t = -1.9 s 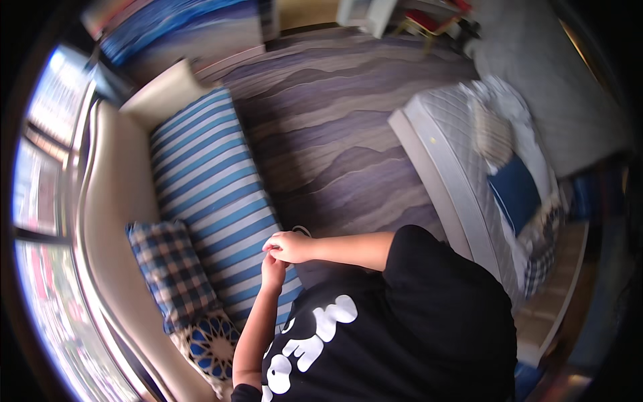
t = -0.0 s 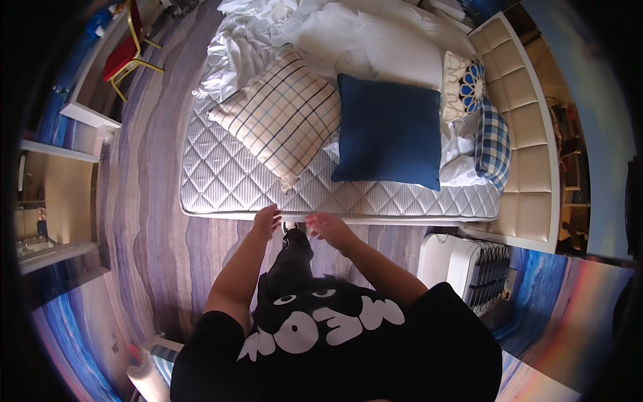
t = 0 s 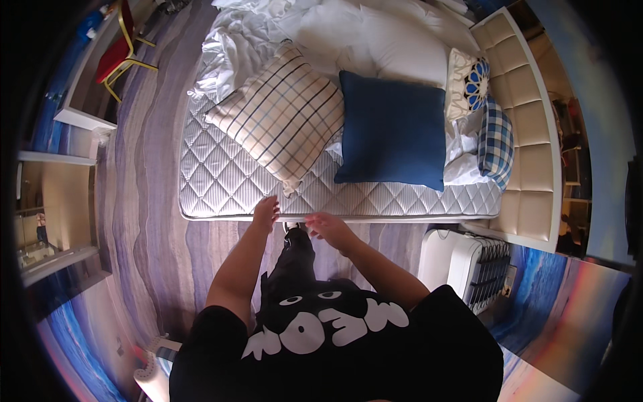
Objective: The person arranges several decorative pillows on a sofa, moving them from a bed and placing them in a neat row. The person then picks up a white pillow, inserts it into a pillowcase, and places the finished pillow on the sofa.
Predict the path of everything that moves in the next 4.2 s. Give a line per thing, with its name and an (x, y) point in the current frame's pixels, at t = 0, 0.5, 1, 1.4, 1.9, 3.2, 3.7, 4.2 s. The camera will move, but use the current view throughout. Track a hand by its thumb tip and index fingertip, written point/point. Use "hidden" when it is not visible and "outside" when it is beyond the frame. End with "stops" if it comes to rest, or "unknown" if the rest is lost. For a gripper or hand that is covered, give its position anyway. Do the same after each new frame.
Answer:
cream plaid pillow: (279, 117) (285, 111) (271, 118) (290, 193) (292, 267) outside outside outside
left hand: (282, 198)/(281, 199) (297, 157)/(276, 169) (286, 156)/(279, 153) (326, 233)/(321, 228) (345, 284)/(332, 282) outside outside outside
right hand: (315, 226)/(310, 222) (315, 197)/(312, 195) (305, 177)/(302, 169) (283, 155)/(301, 132) (254, 262)/(246, 251) outside outside outside

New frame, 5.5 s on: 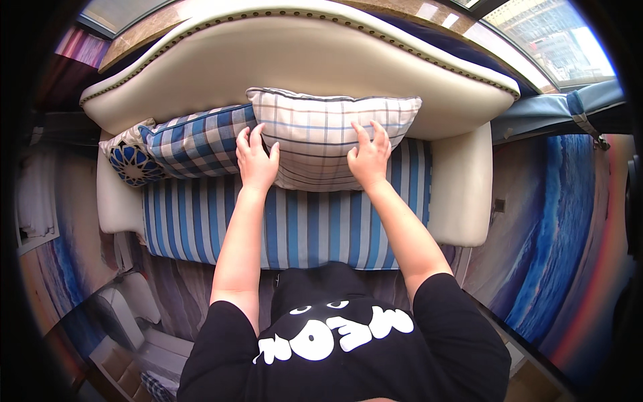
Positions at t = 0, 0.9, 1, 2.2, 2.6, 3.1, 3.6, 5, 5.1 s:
cream plaid pillow: (327, 139) (306, 141) stops
left hand: (276, 145)/(263, 125) (299, 234)/(286, 213) (298, 247)/(287, 227) (238, 401)/(237, 399) outside outside outside outside outside
right hand: (359, 148)/(355, 125) (303, 228)/(298, 208) (300, 239)/(293, 220) outside outside outside outside outside outside

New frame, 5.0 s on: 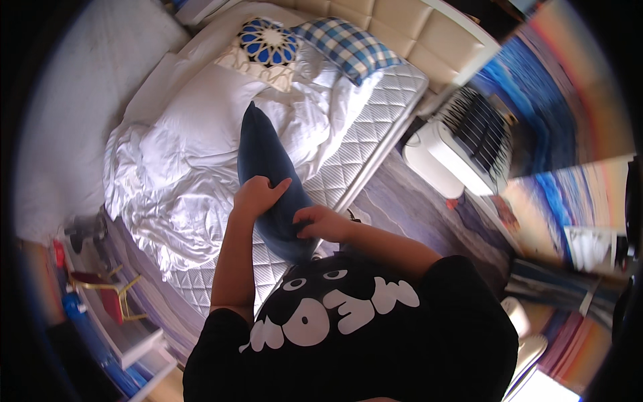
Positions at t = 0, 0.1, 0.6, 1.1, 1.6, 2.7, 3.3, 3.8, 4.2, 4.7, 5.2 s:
solid blue pillow: (271, 181) (280, 189) (398, 273) outside outside outside outside outside stops
left hand: (289, 184)/(268, 195) (295, 200)/(271, 206) (390, 302)/(371, 297) outside outside outside outside outside outside outside outside
right hand: (299, 236)/(293, 229) (301, 266)/(296, 260) (338, 339)/(338, 329) outside outside outside outside outside outside outside outside

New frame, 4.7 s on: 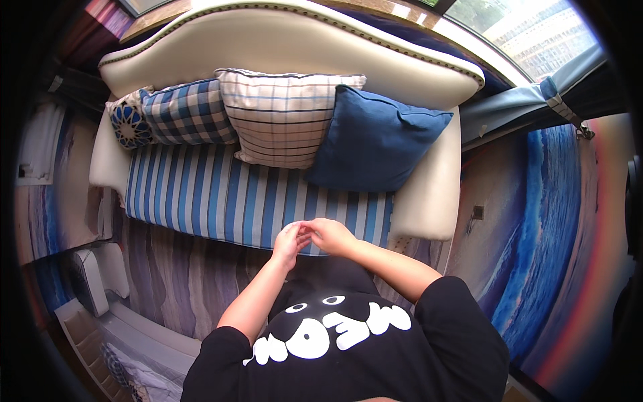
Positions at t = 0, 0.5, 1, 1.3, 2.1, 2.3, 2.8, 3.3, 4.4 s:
left hand: (297, 221)/(306, 222) (191, 335)/(193, 329) (167, 370)/(168, 365) (142, 360)/(142, 355) (156, 386)/(155, 382) (151, 394)/(150, 391) (153, 393)/(153, 391) (143, 380)/(143, 377) (139, 377)/(140, 372)
right hand: (312, 234)/(303, 222) (197, 343)/(190, 337) (162, 370)/(161, 367) (135, 350)/(137, 350) (143, 380)/(145, 380) (142, 390)/(144, 390) (134, 374)/(136, 375) (136, 370)/(139, 370) (116, 348)/(126, 348)

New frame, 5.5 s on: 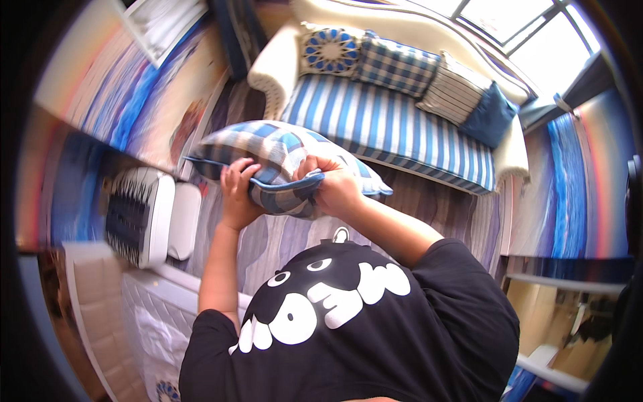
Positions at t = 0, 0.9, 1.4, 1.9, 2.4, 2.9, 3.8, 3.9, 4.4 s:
blue checkered pillow: (281, 166) (375, 75) (351, 55) (340, 66) (339, 72) (349, 67) (337, 70) stops
left hand: (273, 195)/(260, 165) (341, 86)/(342, 81) (345, 60)/(346, 58) (323, 73)/(322, 59) (310, 69)/(300, 71) (324, 74)/(314, 61) (281, 141)/(273, 142) (276, 150)/(268, 152) (226, 319)/(223, 318)
right hand: (303, 176)/(316, 181) (402, 59)/(404, 65) (395, 66)/(401, 65) (358, 78)/(360, 63) (364, 74)/(361, 73) (358, 69)/(359, 60) (277, 127)/(267, 131) (273, 137)/(262, 141) (222, 310)/(219, 316)

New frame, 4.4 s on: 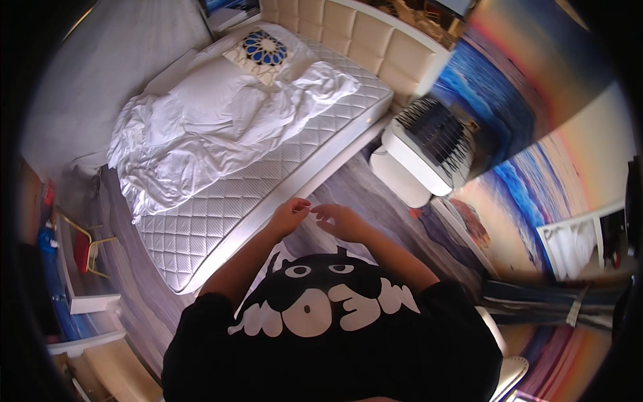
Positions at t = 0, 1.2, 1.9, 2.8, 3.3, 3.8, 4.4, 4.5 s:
cream pillow with blue rosette: (261, 52) (261, 52) (260, 51) (259, 100) (218, 203) outside outside outside
left hand: (309, 211)/(310, 206) (275, 130)/(277, 131) (271, 100)/(273, 104) (269, 161)/(273, 162) (277, 278)/(278, 276) (325, 327)/(311, 333) (344, 370)/(337, 370) (347, 384)/(344, 383)
right hand: (322, 224)/(317, 213) (274, 93)/(274, 92) (274, 96)/(276, 97) (284, 98)/(284, 103) (242, 183)/(240, 183) (321, 367)/(317, 367) outside outside

